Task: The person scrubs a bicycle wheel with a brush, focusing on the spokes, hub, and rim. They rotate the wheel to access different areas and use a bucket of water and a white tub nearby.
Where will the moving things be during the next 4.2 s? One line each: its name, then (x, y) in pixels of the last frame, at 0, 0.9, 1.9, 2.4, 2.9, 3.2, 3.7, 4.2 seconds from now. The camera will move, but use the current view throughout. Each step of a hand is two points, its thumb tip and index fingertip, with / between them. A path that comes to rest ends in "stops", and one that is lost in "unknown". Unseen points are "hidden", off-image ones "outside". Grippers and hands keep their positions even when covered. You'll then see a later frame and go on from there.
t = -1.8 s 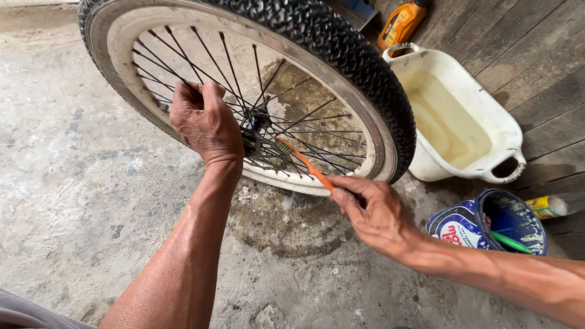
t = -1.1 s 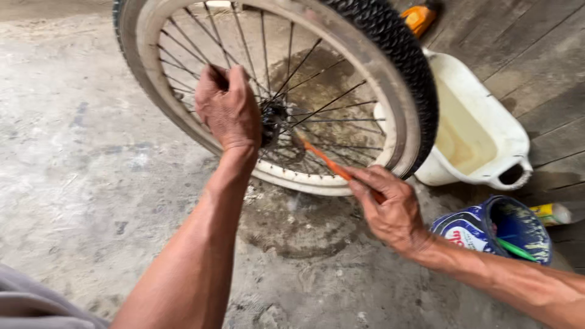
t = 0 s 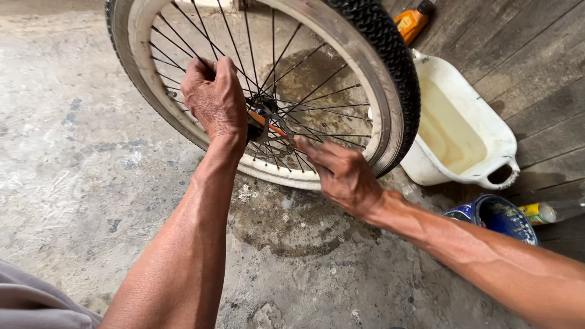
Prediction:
bicycle wheel with white rim: (261, 95) (208, 87) (193, 93) (190, 93) (206, 93) (208, 87) (196, 94) (194, 83)
orange toothbrush: (279, 132) (258, 159) (226, 147) (245, 172) (258, 151) (239, 135) (229, 144) (242, 143)
left hand: (216, 62)/(215, 80) (148, 70)/(146, 72) (131, 73)/(129, 74) (123, 77)/(120, 77) (144, 78)/(144, 78) (147, 68)/(146, 67) (134, 72)/(133, 73) (136, 67)/(136, 68)
right hand: (315, 155)/(294, 136) (270, 171)/(262, 158) (247, 170)/(238, 153) (267, 188)/(261, 176) (282, 173)/(276, 158) (267, 156)/(262, 147) (250, 157)/(243, 146) (260, 160)/(258, 165)

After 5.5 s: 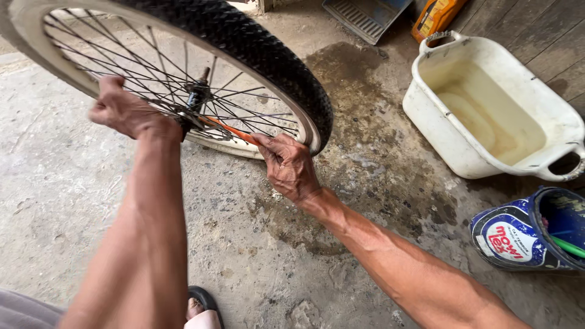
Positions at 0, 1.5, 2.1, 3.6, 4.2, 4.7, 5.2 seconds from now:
bicycle wheel with white rim: (190, 84) (309, 99) (311, 95) (302, 80) (299, 79) (303, 65) (280, 70)
orange toothbrush: (238, 133) (331, 143) (335, 140) (321, 121) (312, 114) (318, 101) (327, 117)
left hand: (115, 78)/(107, 91) (258, 67)/(260, 80) (255, 60)/(259, 76) (243, 50)/(249, 68) (237, 47)/(244, 67) (303, 36)/(256, 17) (258, 5)/(209, 3)
right hand: (257, 148)/(251, 140) (356, 166)/(354, 159) (354, 156)/(352, 149) (348, 150)/(342, 150) (341, 132)/(338, 125) (329, 102)/(328, 96) (348, 132)/(346, 126)

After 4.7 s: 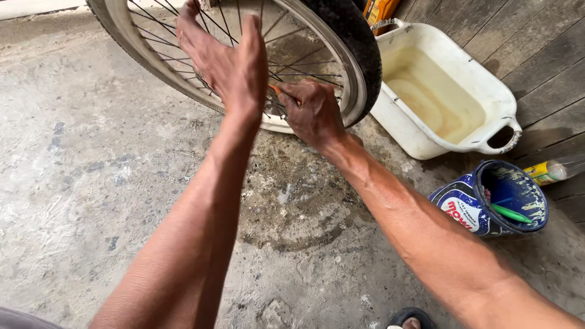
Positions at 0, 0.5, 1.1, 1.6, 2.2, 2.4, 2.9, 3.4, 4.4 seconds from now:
bicycle wheel with white rim: (251, 50) (229, 58) (243, 81) (243, 75) (245, 73) (238, 70) (235, 71) (236, 73) (227, 64)
orange toothbrush: (274, 89) (285, 104) (280, 132) (285, 128) (269, 114) (288, 128) (273, 115) (276, 114) (279, 106)
left hand: (247, 19)/(193, 0) outside (179, 53)/(174, 65) (178, 46)/(173, 58) (182, 38)/(175, 47) (170, 36)/(167, 49) (166, 38)/(165, 49) (168, 43)/(164, 49) (150, 47)/(166, 54)
right hand: (285, 89)/(283, 82) (308, 117)/(305, 112) (306, 147)/(303, 141) (300, 140)/(301, 134) (298, 135)/(292, 124) (298, 134)/(296, 127) (297, 125)/(292, 118) (302, 125)/(298, 111) (314, 112)/(312, 101)

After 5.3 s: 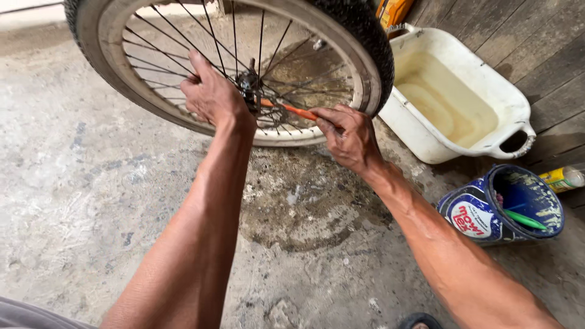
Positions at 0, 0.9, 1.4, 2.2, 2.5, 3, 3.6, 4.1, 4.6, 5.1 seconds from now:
bicycle wheel with white rim: (243, 73) (240, 68) (231, 68) (244, 66) (246, 69) (257, 71) (268, 68) (272, 62) stops
orange toothbrush: (292, 110) (275, 106) (274, 127) (279, 118) (341, 152) (539, 206) (510, 168) (317, 97) (311, 99) (292, 85)
left hand: (188, 54)/(202, 76) (179, 41)/(205, 72) (167, 40)/(189, 70) (189, 20)/(211, 61) (221, 52)/(220, 76) (235, 52)/(232, 66) (240, 48)/(241, 59) (245, 54)/(241, 58) (242, 51)/(243, 60) (246, 58)/(238, 61)
right hand: (316, 115)/(311, 106) (298, 134)/(293, 126) (297, 137)/(293, 130) (303, 133)/(299, 133) (373, 150)/(364, 144) (566, 208)/(566, 198) (541, 176)/(546, 168) (338, 104)/(329, 100) (326, 107)/(323, 100) (318, 100)/(313, 104)

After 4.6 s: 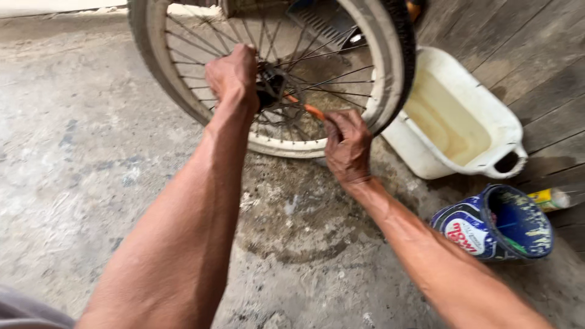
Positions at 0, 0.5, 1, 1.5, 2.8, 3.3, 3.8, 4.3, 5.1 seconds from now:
bicycle wheel with white rim: (272, 71) (274, 75) (276, 74) (272, 76) (272, 76) (271, 75) (248, 70) (217, 63) (227, 73)
orange toothbrush: (311, 110) (293, 95) (308, 94) (308, 96) (302, 93) (303, 95) (297, 99) (301, 103) (307, 108)
left hand: (244, 57)/(244, 67) (247, 65)/(240, 67) (245, 63)/(238, 68) (245, 61)/(239, 68) (246, 64)/(239, 72) (244, 61)/(239, 74) (215, 44)/(189, 64) (294, 40)/(228, 5) (217, 6)/(136, 16)
right hand: (325, 118)/(323, 112) (318, 111)/(312, 115) (323, 105)/(321, 98) (325, 108)/(323, 103) (327, 106)/(326, 103) (329, 110)/(327, 108) (317, 106)/(315, 104) (303, 89)/(303, 109) (333, 104)/(338, 100)

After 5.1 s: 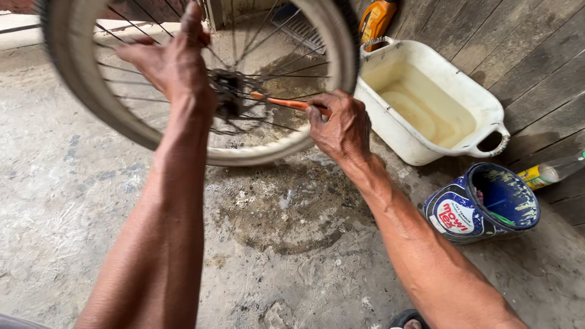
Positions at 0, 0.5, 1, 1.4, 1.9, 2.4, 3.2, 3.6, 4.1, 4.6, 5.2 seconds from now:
bicycle wheel with white rim: (212, 77) (261, 89) (259, 89) (257, 88) (255, 90) (256, 91) (261, 88) (257, 90) (252, 87) (287, 92) (271, 86)
orange toothbrush: (291, 104) (309, 104) (310, 94) (303, 103) (315, 93) (305, 97) (309, 105) (315, 109) (428, 74) (496, 200) (451, 134)
left hand: (197, 15)/(124, 31) (237, 28)/(223, 41) (231, 28)/(217, 42) (232, 32)/(217, 45) (229, 31)/(214, 47) (229, 31)/(215, 44) (234, 36)/(222, 48) (229, 34)/(218, 47) (202, 12)/(205, 20) outside/(245, 0) outside
right hand: (314, 98)/(319, 94) (322, 96)/(323, 104) (334, 85)/(335, 85) (322, 94)/(321, 95) (324, 92)/(323, 93) (328, 86)/(327, 95) (331, 86)/(332, 88) (345, 96)/(347, 105) (483, 66)/(485, 54) (515, 204)/(518, 198) (478, 135)/(477, 136)

